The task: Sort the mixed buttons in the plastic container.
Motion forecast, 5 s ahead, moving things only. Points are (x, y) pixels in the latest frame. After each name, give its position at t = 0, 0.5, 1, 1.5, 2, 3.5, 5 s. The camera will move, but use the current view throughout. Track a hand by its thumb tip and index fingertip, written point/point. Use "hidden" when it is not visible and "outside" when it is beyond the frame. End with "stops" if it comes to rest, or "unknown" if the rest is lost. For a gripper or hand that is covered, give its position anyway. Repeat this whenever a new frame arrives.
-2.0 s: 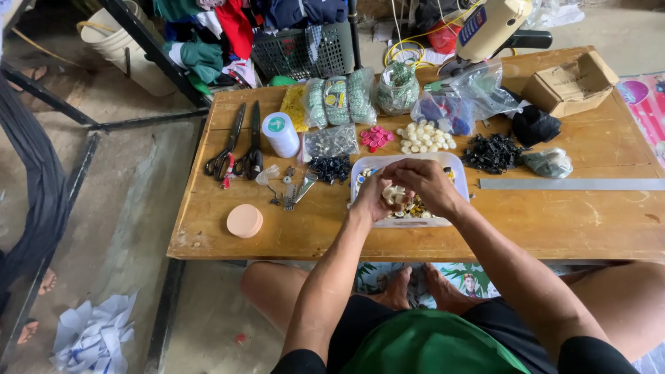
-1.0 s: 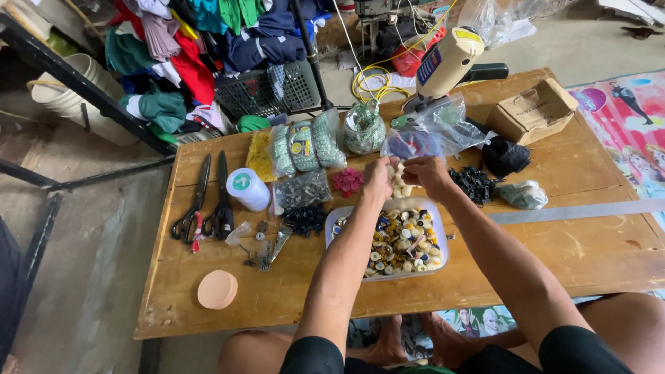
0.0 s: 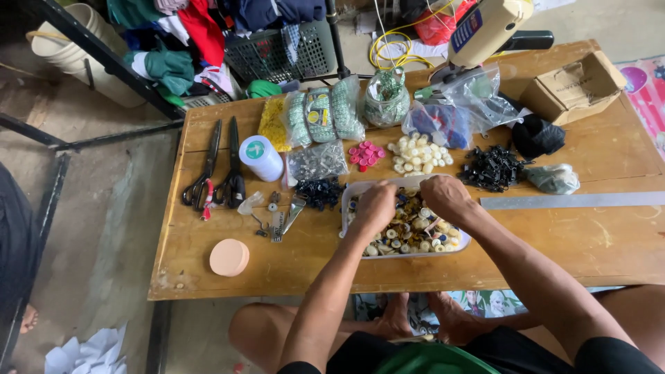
left hand: (393, 202)/(395, 196) (397, 197)/(396, 191) (399, 205)/(395, 203) (423, 210)/(422, 208) (422, 194)/(426, 197) (406, 151)/(411, 157) (409, 217)/(401, 221)
right hand: (428, 201)/(431, 198) (424, 186)/(422, 186) (416, 190)/(421, 189) (439, 189)/(440, 190) (437, 192)/(437, 187) (428, 141)/(428, 139) (446, 187)/(442, 188)

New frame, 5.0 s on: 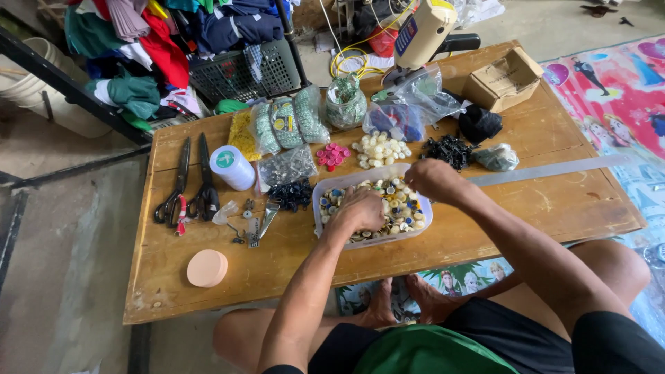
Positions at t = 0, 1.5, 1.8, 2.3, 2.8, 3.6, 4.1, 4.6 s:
left hand: (380, 214)/(374, 219) (402, 188)/(397, 187) (405, 188)/(399, 190) (388, 174)/(393, 179) (384, 165)/(390, 169) (378, 191)/(383, 195) (367, 204)/(360, 216) (362, 180)/(372, 184)
right hand: (411, 182)/(408, 184) (399, 170)/(400, 175) (402, 173)/(407, 179) (401, 171)/(399, 175) (391, 177)/(392, 173) (399, 173)/(399, 170) (389, 183)/(390, 178) (390, 185)/(387, 181)

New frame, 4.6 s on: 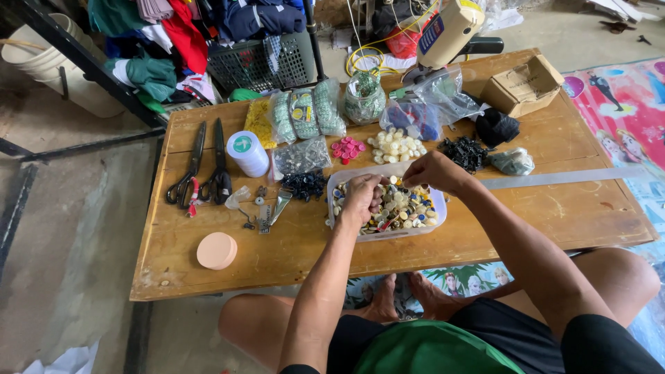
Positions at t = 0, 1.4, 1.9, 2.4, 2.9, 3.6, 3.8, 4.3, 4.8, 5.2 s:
handful of cream buttons: hidden hidden hidden hidden (370, 197) (378, 196) (376, 195) (379, 197) (379, 194) (368, 166)
left hand: (377, 177)/(387, 182) (387, 204)/(385, 205) (390, 193)/(390, 193) (382, 182)/(383, 185) (373, 177)/(376, 181) (373, 167)/(390, 183) (374, 170)/(383, 182) (383, 172)/(385, 183) (381, 172)/(391, 180) (363, 141)/(384, 151)
right hand: (405, 184)/(403, 179) (393, 203)/(390, 197) (399, 187)/(394, 191) (401, 188)/(399, 190) (405, 181)/(401, 185) (390, 170)/(381, 170) (397, 177)/(393, 173) (387, 192)/(387, 184) (400, 178)/(403, 178) (404, 189)/(404, 187)

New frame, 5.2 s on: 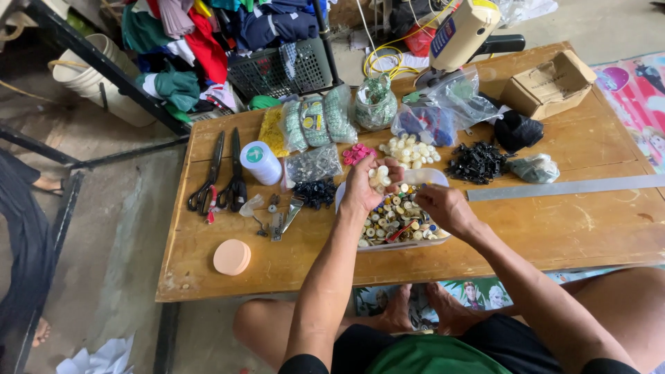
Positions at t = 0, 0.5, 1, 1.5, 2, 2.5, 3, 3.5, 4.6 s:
handful of cream buttons: (379, 178) (397, 177) hidden hidden hidden hidden hidden hidden hidden
left hand: (374, 152)/(396, 162) (392, 146)/(404, 161) (427, 151)/(416, 155) (425, 133)/(430, 152) (382, 179)/(383, 190) (362, 229)/(365, 229) (362, 228)/(364, 228) (353, 228)/(360, 229) (372, 210)/(365, 208)
right hand: (418, 201)/(418, 198) (402, 171)/(402, 163) (422, 199)/(422, 196) (422, 203)/(421, 201) (424, 195)/(427, 195) (375, 226)/(375, 223) (383, 216)/(380, 216) (370, 241)/(367, 235) (385, 196)/(386, 192)

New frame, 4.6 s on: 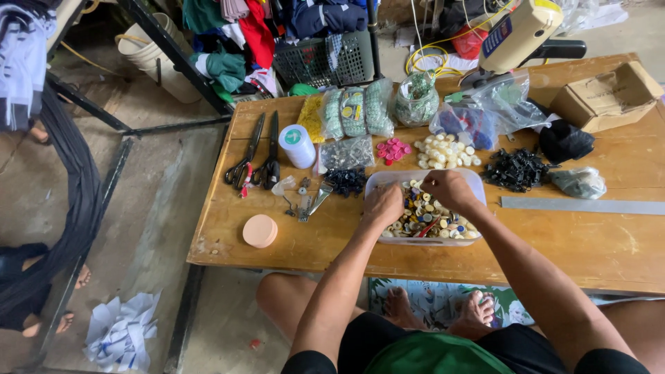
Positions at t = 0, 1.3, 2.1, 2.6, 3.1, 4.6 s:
left hand: (405, 199)/(398, 196) (403, 181)/(407, 187) (399, 168)/(402, 179) (408, 206)/(404, 208) (409, 186)/(412, 191) (402, 186)/(407, 190)
right hand: (419, 187)/(421, 184) (434, 181)/(430, 187) (442, 164)/(442, 174) (444, 200)/(448, 198) (466, 171)/(463, 170) (466, 170)/(464, 169)

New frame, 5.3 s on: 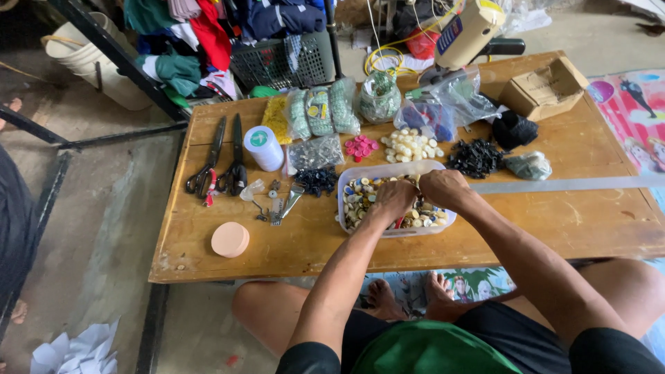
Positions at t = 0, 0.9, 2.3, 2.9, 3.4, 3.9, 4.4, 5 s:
handful of cream buttons: hidden (399, 189) hidden hidden (376, 174) (364, 180) (376, 171) hidden
left hand: (414, 197)/(409, 202) (402, 176)/(404, 179) (355, 188)/(356, 188) (363, 178)/(360, 193) (374, 176)/(375, 178) (369, 164)/(369, 166) (378, 162)/(374, 162) (389, 142)/(396, 150)
right hand: (426, 196)/(429, 192) (414, 171)/(415, 177) (369, 188)/(371, 184) (380, 182)/(380, 177) (391, 189)/(393, 187) (396, 183)/(395, 179) (379, 168)/(382, 169) (402, 152)/(394, 155)

